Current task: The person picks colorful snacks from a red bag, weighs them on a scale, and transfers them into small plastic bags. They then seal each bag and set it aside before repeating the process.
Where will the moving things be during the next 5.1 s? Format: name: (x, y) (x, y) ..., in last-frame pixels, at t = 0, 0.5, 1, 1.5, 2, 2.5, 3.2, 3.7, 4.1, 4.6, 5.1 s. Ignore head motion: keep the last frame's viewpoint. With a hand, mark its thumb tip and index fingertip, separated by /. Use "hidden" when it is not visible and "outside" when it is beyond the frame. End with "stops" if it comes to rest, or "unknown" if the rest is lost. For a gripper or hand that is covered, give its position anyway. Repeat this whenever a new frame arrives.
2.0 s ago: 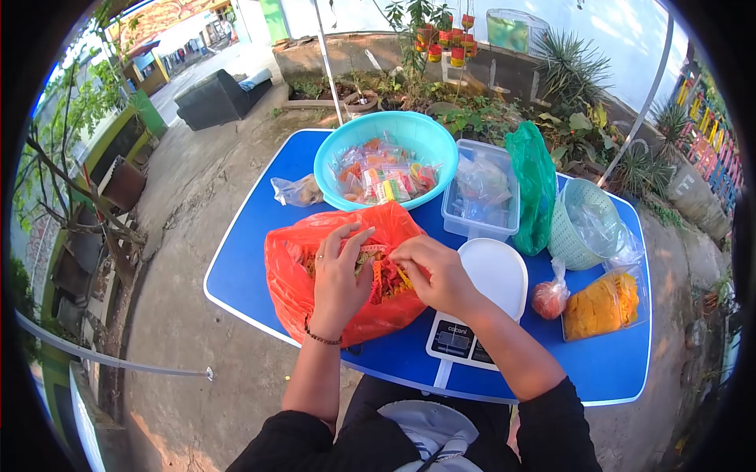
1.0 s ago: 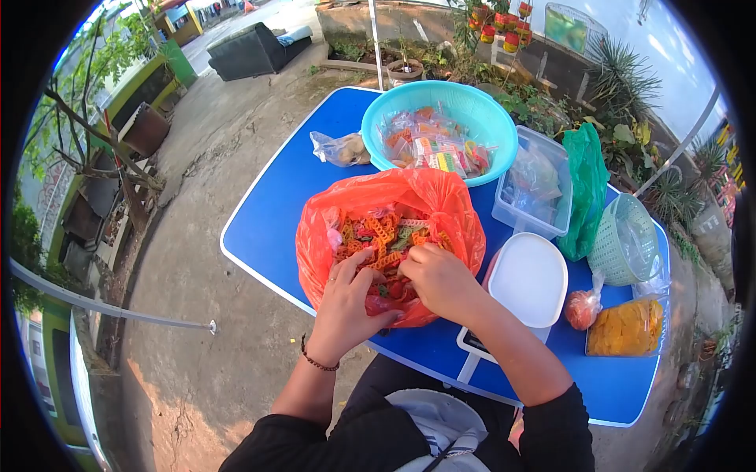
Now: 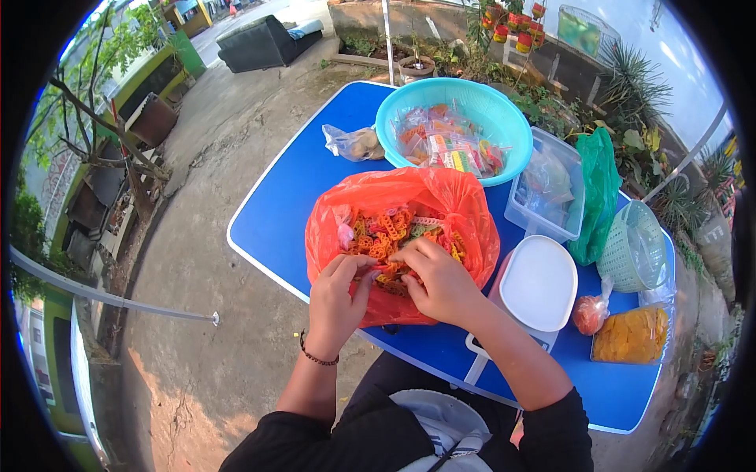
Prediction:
green lattice snack: hidden hidden hidden hidden hidden (365, 233) (540, 266) (537, 260) stops
red lattice snack: hidden hidden hidden hidden hidden (405, 275) (553, 284) (558, 293) stops
yellow lattice snack: hidden hidden hidden hidden (389, 261) (400, 252) (496, 255) (548, 257) stops
left hand: (374, 274)/(370, 264) (354, 287)/(352, 270) (345, 279)/(342, 265) (344, 283)/(342, 273) (350, 277)/(347, 272) (358, 249)/(350, 249) (522, 297)/(539, 277) (522, 267)/(538, 258) (520, 269)/(536, 260) (522, 279)/(540, 272) (417, 292)/(417, 247)
right hand: (403, 283)/(399, 266) (381, 278)/(389, 270) (398, 268)/(408, 262) (370, 286)/(377, 277) (383, 255)/(386, 260) (405, 243)/(401, 240) (540, 283)/(545, 271) (575, 293)/(581, 271) (578, 305)/(573, 295) (566, 301)/(562, 288) (480, 278)/(467, 267)

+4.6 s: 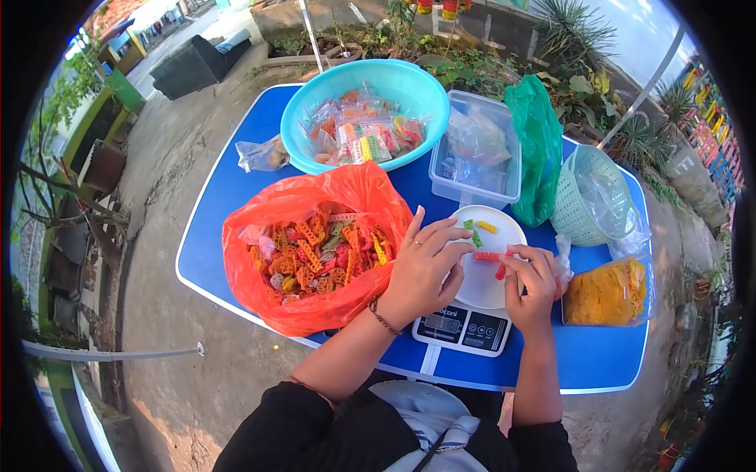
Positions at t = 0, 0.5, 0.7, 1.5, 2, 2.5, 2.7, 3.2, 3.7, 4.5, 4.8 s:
left hand: (452, 259)/(471, 248) (342, 294)/(328, 249) (361, 318)/(351, 266) (348, 295)/(322, 264) (350, 296)/(326, 253) (345, 292)/(313, 255) (349, 288)/(298, 235) (347, 292)/(304, 241) (344, 296)/(325, 268) (342, 288)/(302, 232) (343, 289)/(303, 234)
right hand: (514, 272)/(504, 260) (398, 270)/(379, 261) (387, 270)/(381, 260) (383, 259)/(389, 217) (378, 236)/(371, 224) (364, 253)/(365, 241) (345, 244)/(337, 228) (345, 260)/(334, 250) (359, 283)/(351, 264) (350, 246)/(342, 210) (346, 247)/(341, 219)

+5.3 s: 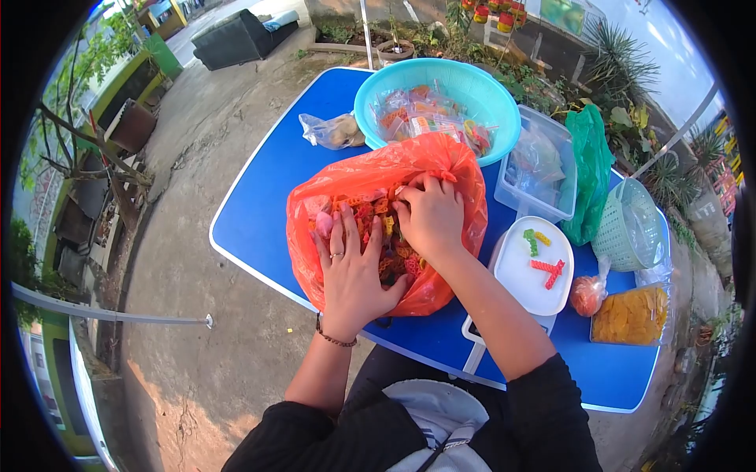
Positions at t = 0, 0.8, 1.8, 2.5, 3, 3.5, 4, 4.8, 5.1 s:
short yellow lattice snack: hidden hidden hidden hidden (410, 240) (535, 242) (570, 253) stops
left hand: (402, 278)/(375, 219) (401, 272)/(406, 253) (398, 265)/(392, 254) (399, 272)/(392, 244) (395, 267)/(392, 233) (477, 274)/(492, 241) (535, 260)/(553, 240) (534, 260)/(552, 246) (537, 262)/(556, 249)
right hand: (397, 206)/(403, 198) (444, 292)/(436, 259) (426, 257)/(425, 247) (413, 253)/(420, 241) (417, 250)/(416, 239) (538, 252)/(539, 241) (571, 254)/(574, 240) (566, 279)/(579, 262) (567, 280)/(582, 262)

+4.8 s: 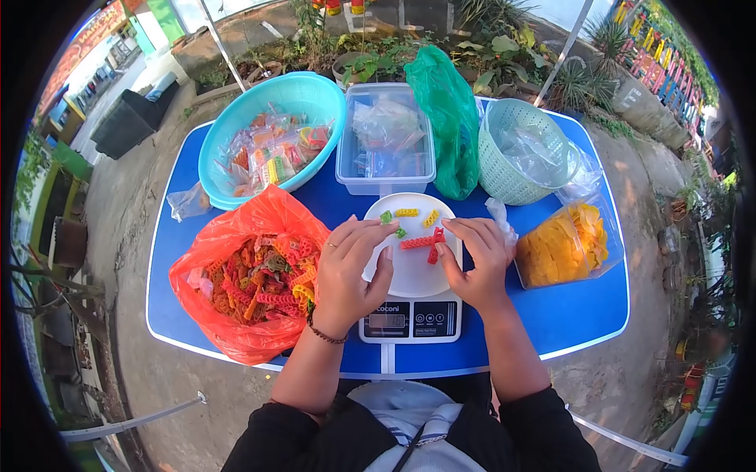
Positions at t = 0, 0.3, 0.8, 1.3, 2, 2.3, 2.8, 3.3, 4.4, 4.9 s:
small clear zip bag: hidden hidden hidden hidden (385, 165) (387, 166) (400, 250) (406, 264) (395, 249) (394, 274)
left hand: (381, 249)/(392, 227) (388, 249)/(400, 227) (393, 246)/(387, 230) (388, 241)/(386, 230) (380, 181)/(381, 166) (379, 183)/(379, 166) (395, 253)/(390, 235) (405, 262)/(409, 255) (375, 244)/(387, 229) (386, 249)/(385, 237)
right hand: (443, 247)/(447, 224) (443, 248)/(450, 224) (449, 245)/(448, 232) (436, 253)/(435, 241) (395, 160)/(401, 150) (400, 163)/(400, 157) (421, 248)/(419, 235) (421, 264)/(422, 259) (444, 259)/(446, 231) (420, 257)/(417, 248)

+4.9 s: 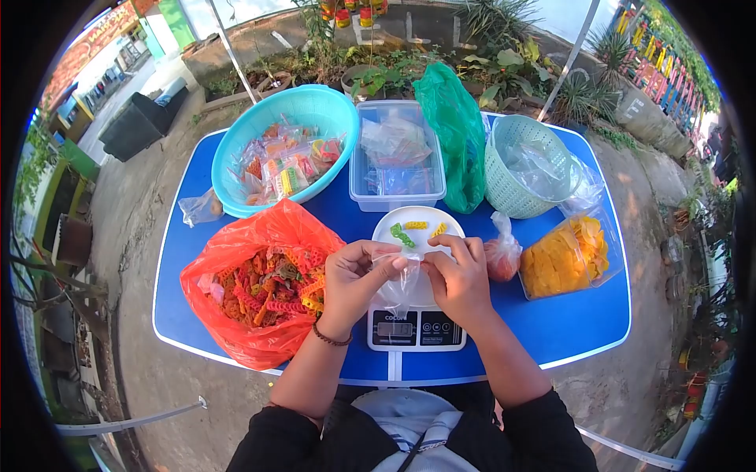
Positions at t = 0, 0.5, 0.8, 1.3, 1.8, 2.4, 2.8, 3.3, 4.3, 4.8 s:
green lattice snack: (402, 235) (402, 235) (402, 235) (402, 235) (402, 235) (402, 235) (402, 235) (402, 235) (402, 235) (416, 245)
red lattice snack: (440, 252) (455, 249) (442, 266) (418, 291) (404, 278) (404, 279) (412, 294) (416, 309) (400, 275) (395, 270)
red lattice snack: (444, 259) (444, 259) (444, 259) (444, 259) (444, 259) (449, 266) (458, 256) (444, 271) (394, 271) (389, 268)
small clear zip bag: (404, 283) (401, 293) (406, 293) (411, 289) (393, 268) (392, 269) (405, 287) (411, 297) (385, 260) (381, 258)
left hand: (396, 259)/(396, 248) (413, 280)/(401, 268) (420, 291)/(412, 276) (410, 268)/(420, 261) (379, 242)/(399, 246) (387, 244)/(404, 243) (414, 277)/(412, 267) (422, 293)/(422, 276) (368, 240)/(382, 233) (371, 237)/(381, 233)
right hand: (428, 268)/(425, 259) (458, 256)/(469, 237) (452, 268)/(465, 241) (434, 285)/(432, 272) (445, 267)/(447, 254) (444, 272)/(442, 255) (464, 255)/(460, 237) (446, 265)/(448, 254) (441, 266)/(429, 243) (425, 273)/(425, 263)

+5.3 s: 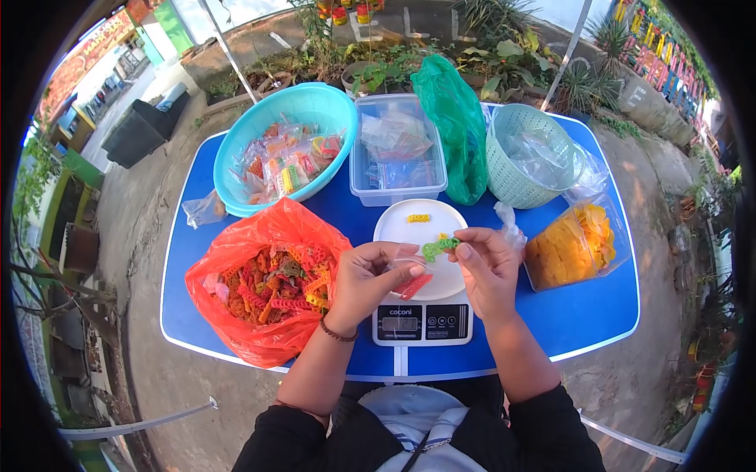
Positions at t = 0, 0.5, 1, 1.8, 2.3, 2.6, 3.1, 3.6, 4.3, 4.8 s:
green lattice snack: (437, 248) (436, 254) (431, 259) (402, 287) (379, 268) (376, 266) (387, 275) (387, 278) (387, 282) (393, 271)
red lattice snack: (416, 286) (421, 287) (425, 291) (421, 298) (407, 269) (406, 266) (411, 273) (419, 292) (413, 286) (421, 288)
red lattice snack: (405, 283) (413, 284) (415, 288) (412, 297) (396, 271) (395, 267) (400, 273) (410, 289) (402, 284) (412, 286)
yellow lattice snack: (418, 218) (418, 218) (418, 218) (418, 218) (418, 218) (426, 225) (440, 236) (432, 259) (394, 275) hidden
short yellow lattice snack: (444, 237) (444, 237) (444, 237) (444, 237) (444, 237) (444, 237) (444, 237) (445, 242) (446, 247) (441, 253)
small clear zip bag: (408, 273) (414, 274) (421, 278) (419, 282) (396, 258) (394, 254) (401, 262) (412, 277) (405, 272) (410, 275)
left hand: (415, 268)/(413, 248) (420, 278)/(419, 249) (417, 274)/(424, 252) (408, 260)/(425, 260) (367, 230)/(394, 231) (368, 231)/(392, 228) (394, 244)/(405, 238) (420, 271)/(424, 259) (397, 248)/(411, 240) (419, 269)/(420, 252)
right hand: (458, 247)/(456, 235) (449, 264)/(454, 249) (443, 264)/(449, 251) (424, 292)/(421, 270) (430, 256)/(432, 231) (432, 255)/(428, 238) (448, 245)/(445, 237) (442, 264)/(444, 253) (452, 249)/(452, 232) (447, 258)/(453, 250)

